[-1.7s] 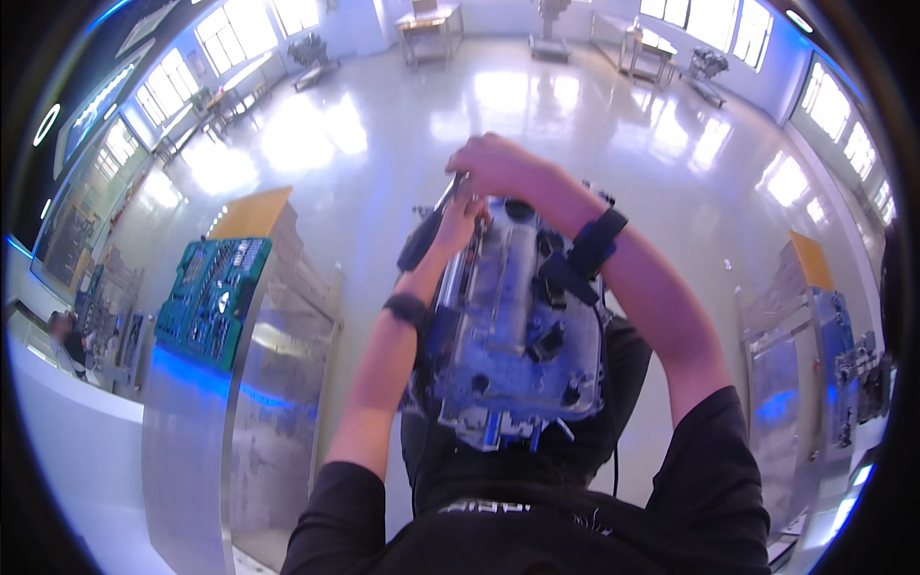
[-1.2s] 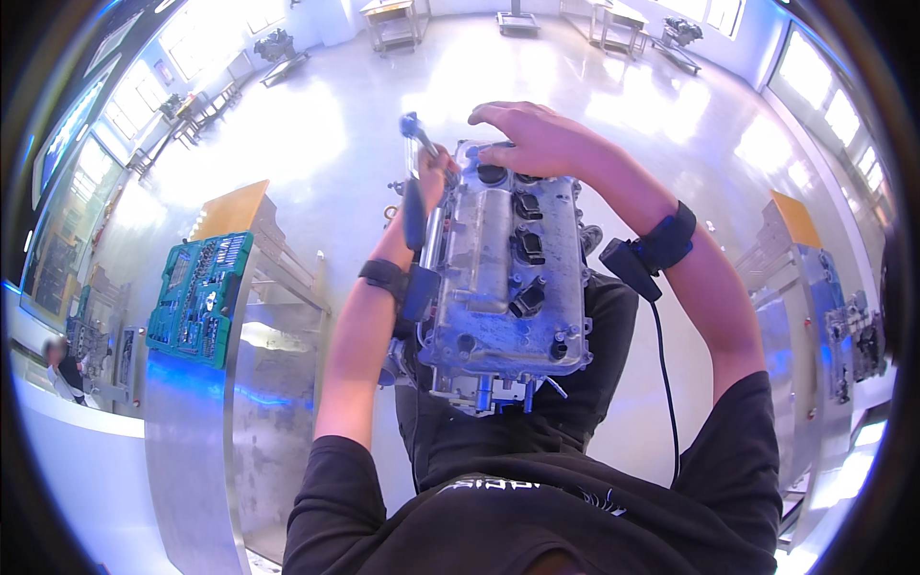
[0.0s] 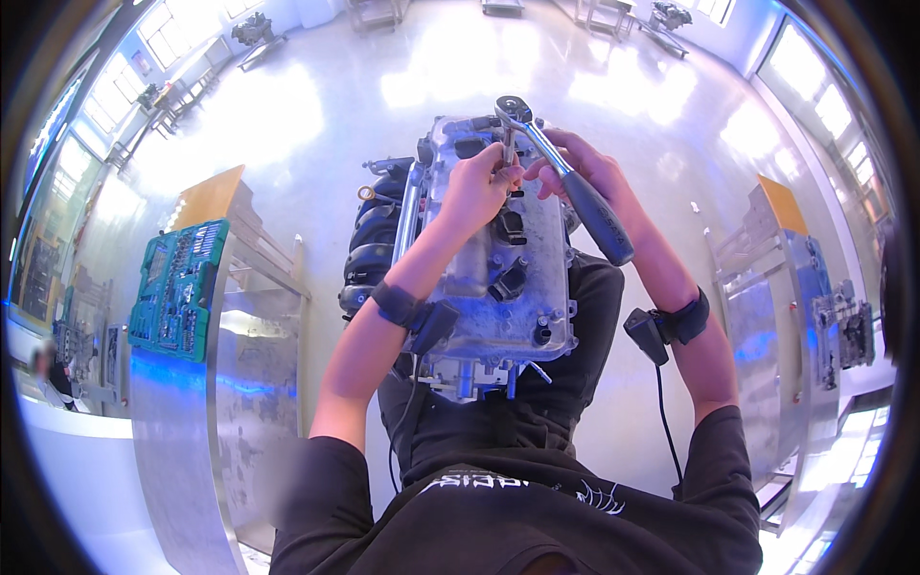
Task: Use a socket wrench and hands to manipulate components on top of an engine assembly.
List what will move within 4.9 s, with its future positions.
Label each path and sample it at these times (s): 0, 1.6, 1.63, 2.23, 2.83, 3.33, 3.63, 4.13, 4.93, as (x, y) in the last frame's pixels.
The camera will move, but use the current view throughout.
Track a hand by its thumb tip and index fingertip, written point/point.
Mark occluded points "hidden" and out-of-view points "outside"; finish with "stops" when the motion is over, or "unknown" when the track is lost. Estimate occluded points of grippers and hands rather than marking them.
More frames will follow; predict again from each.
ratchet socket wrench with dark handle: (558, 164) (597, 146) (590, 142) (525, 122) (507, 224) (570, 204) (545, 115) (542, 110) (589, 197)
left hand: (517, 164)/(515, 164) (521, 172)/(522, 178) (522, 173)/(527, 180) (518, 175)/(515, 193) (511, 176)/(517, 192) (512, 175)/(515, 194) (513, 171)/(513, 193) (518, 174)/(522, 183) (521, 180)/(524, 189)
right hand: (545, 168)/(534, 136) (535, 138)/(533, 120) (536, 135)/(528, 119) (548, 120)/(510, 122) (511, 151)/(533, 148) (523, 164)/(523, 141) (550, 141)/(514, 126) (546, 126)/(504, 116) (547, 173)/(546, 140)

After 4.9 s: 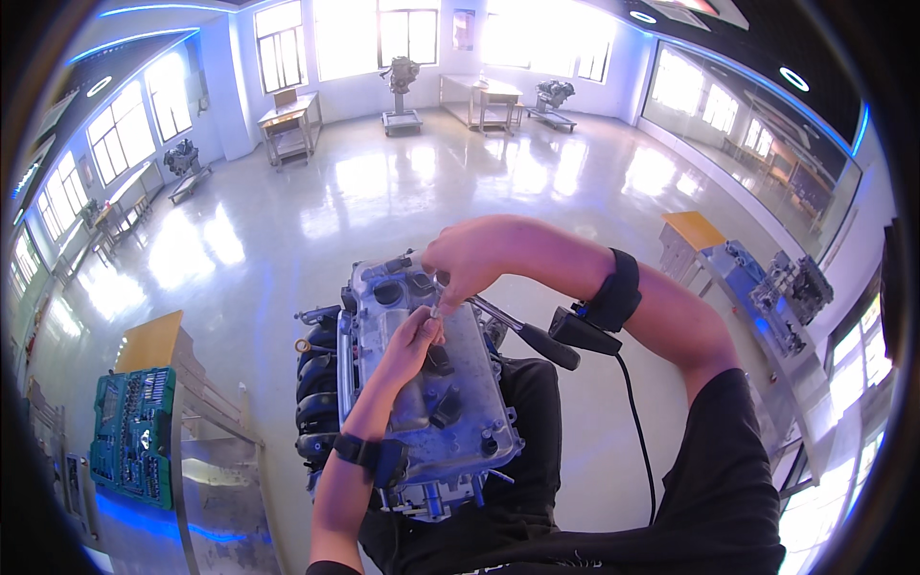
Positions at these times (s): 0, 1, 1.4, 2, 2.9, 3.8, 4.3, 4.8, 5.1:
ratchet socket wrench with dark handle: (500, 315) (520, 312) (529, 297) (514, 313) (454, 244) (458, 244) (492, 258) (493, 266) (463, 245)
left hand: (438, 314)/(442, 321) (440, 322)/(442, 323) (418, 301)/(443, 308) (454, 280)/(471, 289) (417, 272)/(424, 305) (403, 271)/(422, 304) (417, 275)/(432, 290) (415, 280)/(435, 290) (422, 278)/(439, 298)
right hand: (457, 306)/(452, 274) (476, 292)/(485, 277) (477, 292)/(491, 271) (453, 287)/(479, 267) (402, 275)/(426, 262) (399, 267)/(419, 260) (403, 253)/(424, 255) (401, 262)/(426, 261) (407, 266)/(422, 262)

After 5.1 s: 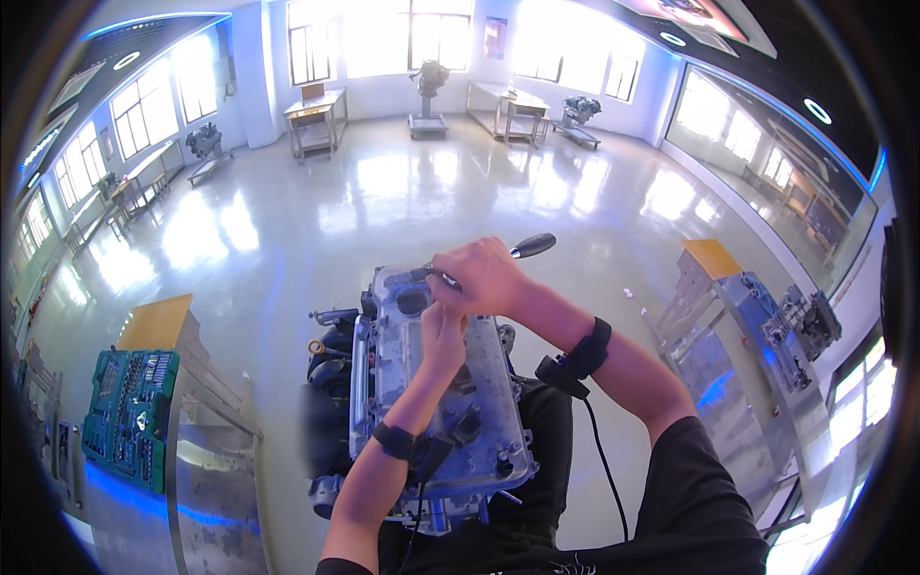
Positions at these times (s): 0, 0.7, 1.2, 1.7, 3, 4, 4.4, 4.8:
ratchet socket wrench with dark handle: (496, 260) (530, 292) (491, 259) (534, 290) (523, 272) (527, 281) (499, 257) (531, 279)
left hand: (450, 291)/(465, 312) (439, 295)/(464, 312) (446, 292)/(461, 319) (473, 296)/(473, 297) (471, 296)/(473, 302) (483, 294)/(484, 294) (485, 297)/(483, 304) (481, 293)/(480, 292)
right hand: (437, 278)/(453, 274) (440, 275)/(464, 282) (437, 286)/(457, 281) (448, 271)/(470, 276) (445, 276)/(463, 271) (461, 268)/(481, 265) (456, 279)/(472, 274) (459, 269)/(477, 266)

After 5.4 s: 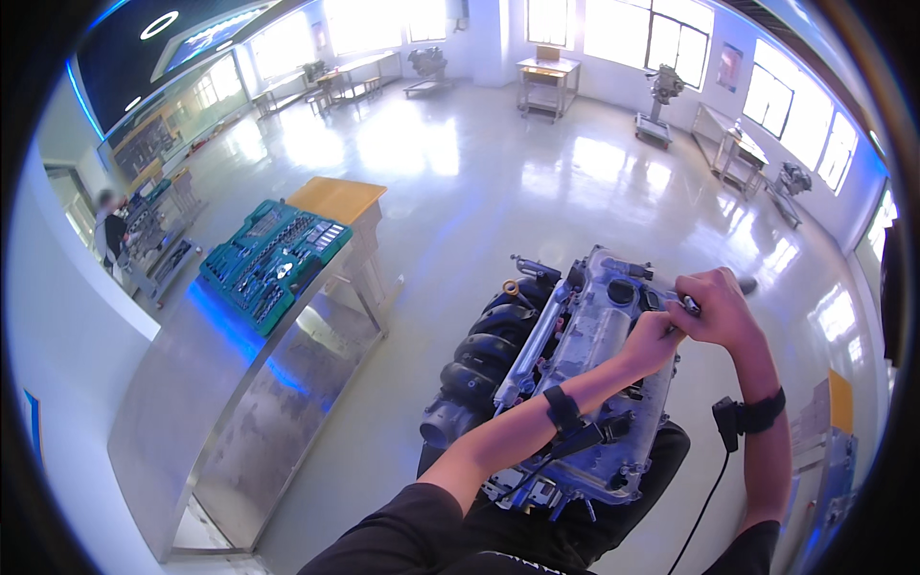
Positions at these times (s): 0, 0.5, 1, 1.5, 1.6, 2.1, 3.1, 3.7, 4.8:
ratchet socket wrench with dark handle: (714, 296) (737, 327) (723, 303) (736, 334) (734, 332) (722, 295) (716, 289) (737, 330) (733, 335)

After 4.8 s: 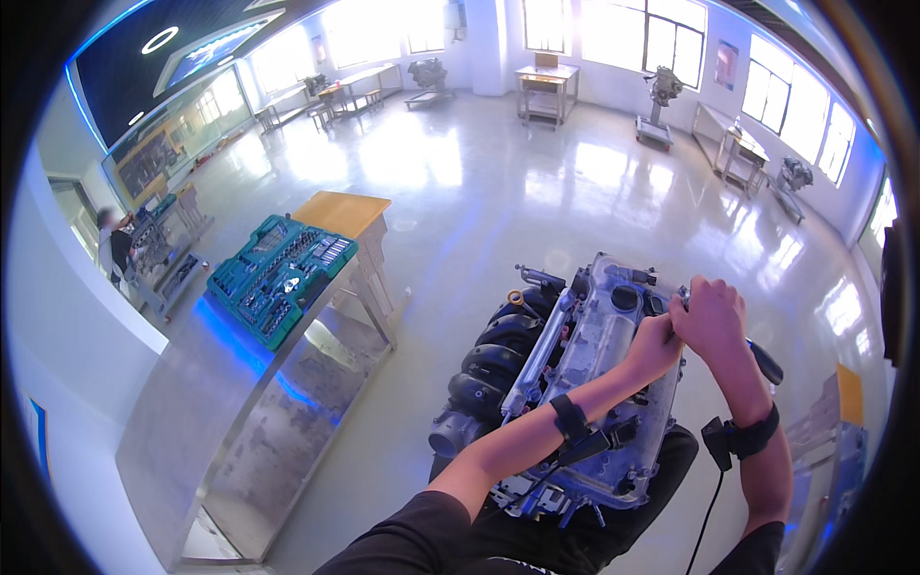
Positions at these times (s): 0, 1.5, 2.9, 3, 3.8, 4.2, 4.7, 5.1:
ratchet socket wrench with dark handle: (733, 335) (725, 305) (736, 332) (735, 327) (735, 328) (722, 301) (737, 333) (724, 305)

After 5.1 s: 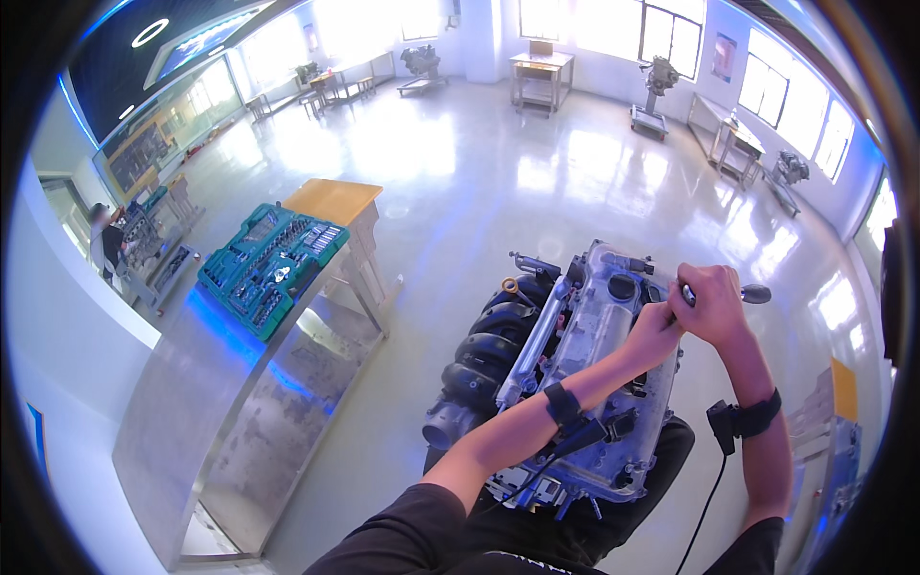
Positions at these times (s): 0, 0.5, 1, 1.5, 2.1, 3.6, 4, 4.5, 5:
ratchet socket wrench with dark handle: (723, 295) (736, 321) (724, 286) (732, 297) (737, 318) (720, 286) (738, 315) (724, 291) (723, 293)

